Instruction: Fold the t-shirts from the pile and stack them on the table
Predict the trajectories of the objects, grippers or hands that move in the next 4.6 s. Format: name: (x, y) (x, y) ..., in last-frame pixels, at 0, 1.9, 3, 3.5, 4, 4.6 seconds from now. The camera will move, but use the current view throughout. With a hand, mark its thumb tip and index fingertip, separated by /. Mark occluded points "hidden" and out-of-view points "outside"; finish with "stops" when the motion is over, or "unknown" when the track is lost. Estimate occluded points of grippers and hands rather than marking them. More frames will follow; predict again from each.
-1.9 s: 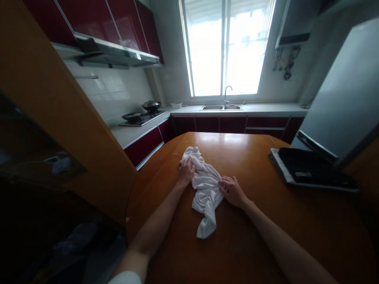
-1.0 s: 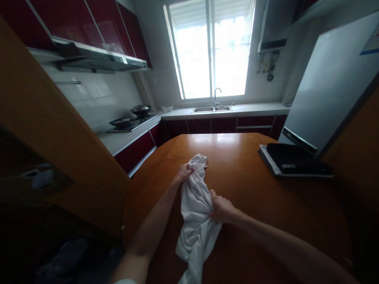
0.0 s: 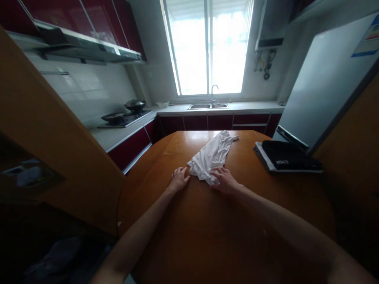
white t-shirt: (211, 158) (214, 124) (210, 158) (214, 183) (214, 192) (213, 192)
left hand: (190, 175)/(188, 167) (173, 109)/(172, 111) (188, 187)/(196, 181) (183, 212)/(187, 212) (191, 190)/(194, 187) (181, 198)/(185, 192)

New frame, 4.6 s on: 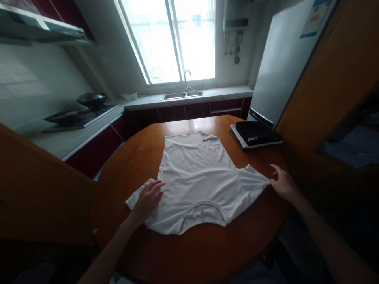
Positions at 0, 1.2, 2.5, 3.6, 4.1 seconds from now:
left hand: (162, 191)/(165, 184) (169, 152)/(170, 149) (171, 143)/(171, 141) (181, 156)/(181, 148) (195, 204)/(198, 184)

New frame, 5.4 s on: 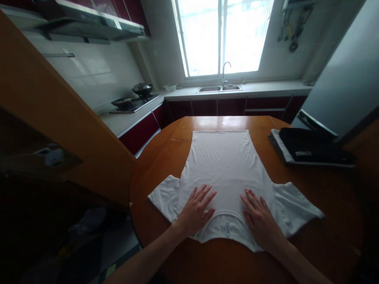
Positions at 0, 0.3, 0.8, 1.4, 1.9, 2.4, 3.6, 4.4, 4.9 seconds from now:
white t-shirt: (223, 174) (223, 174) (223, 174) (223, 174) (227, 176) (224, 181) (227, 178) stops
left hand: (213, 210)/(218, 194) (213, 216)/(221, 207) (207, 245)/(218, 235) (184, 218)/(191, 207) (155, 194)/(152, 195) (150, 192)/(147, 189) (189, 197)/(194, 185) (197, 178)/(196, 178) (197, 174)/(199, 173)
right hand: (245, 210)/(239, 196) (247, 219)/(238, 205) (252, 250)/(241, 236) (253, 233)/(244, 225) (196, 201)/(190, 195) (184, 199)/(180, 192) (203, 190)/(197, 178) (196, 220)/(192, 203) (197, 221)/(192, 203)

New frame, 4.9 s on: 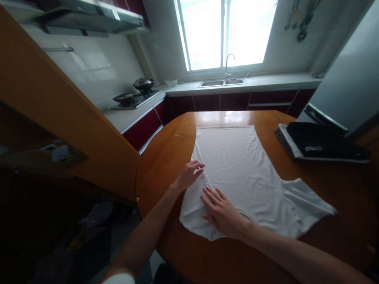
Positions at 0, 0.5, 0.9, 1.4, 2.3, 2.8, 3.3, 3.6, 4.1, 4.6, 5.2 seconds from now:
left hand: (203, 170)/(205, 169) (200, 167)/(200, 172) (195, 170)/(194, 171) (192, 172)/(192, 171) (204, 173)/(206, 175) (208, 175)/(212, 171) (210, 175)/(212, 171) (242, 172)/(245, 171) (297, 181)/(304, 180) (288, 173)/(286, 174) (259, 194)/(266, 193)

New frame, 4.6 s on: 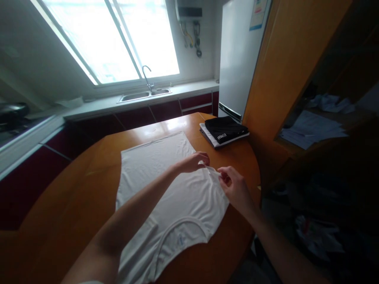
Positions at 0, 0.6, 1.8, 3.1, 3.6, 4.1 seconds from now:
left hand: (209, 167)/(209, 168) (194, 198)/(199, 193) (197, 172)/(196, 171) (154, 225)/(145, 207) (146, 224)/(136, 209) (147, 223)/(135, 206)
right hand: (220, 177)/(216, 174) (230, 177)/(227, 177) (207, 180)/(202, 169) (188, 201)/(192, 178) (195, 189)/(200, 172) (193, 192)/(197, 173)

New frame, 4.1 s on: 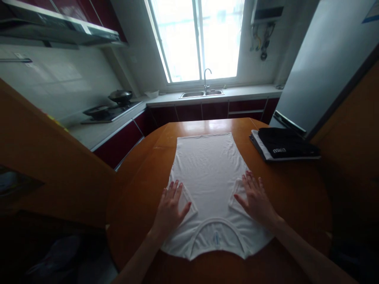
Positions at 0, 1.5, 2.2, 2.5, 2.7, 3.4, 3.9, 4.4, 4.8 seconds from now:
white t-shirt: (210, 181) (211, 184) (211, 186) (211, 194) (212, 195) (211, 181) (209, 173) (208, 167) (208, 167)
left hand: (190, 202)/(184, 184) (166, 252)/(172, 249) (165, 260)/(169, 259) (163, 272)/(166, 276) (161, 259)/(162, 266) (173, 201)/(174, 198) (171, 175)/(172, 172) (176, 167)/(176, 166) (179, 167)/(179, 163)
right hand: (235, 194)/(242, 177) (268, 246)/(263, 245) (271, 245)/(266, 247) (280, 258)/(276, 262) (277, 244)/(275, 249) (246, 186)/(249, 189) (247, 161)/(246, 163) (239, 158)/(239, 159) (239, 158)/(239, 159)

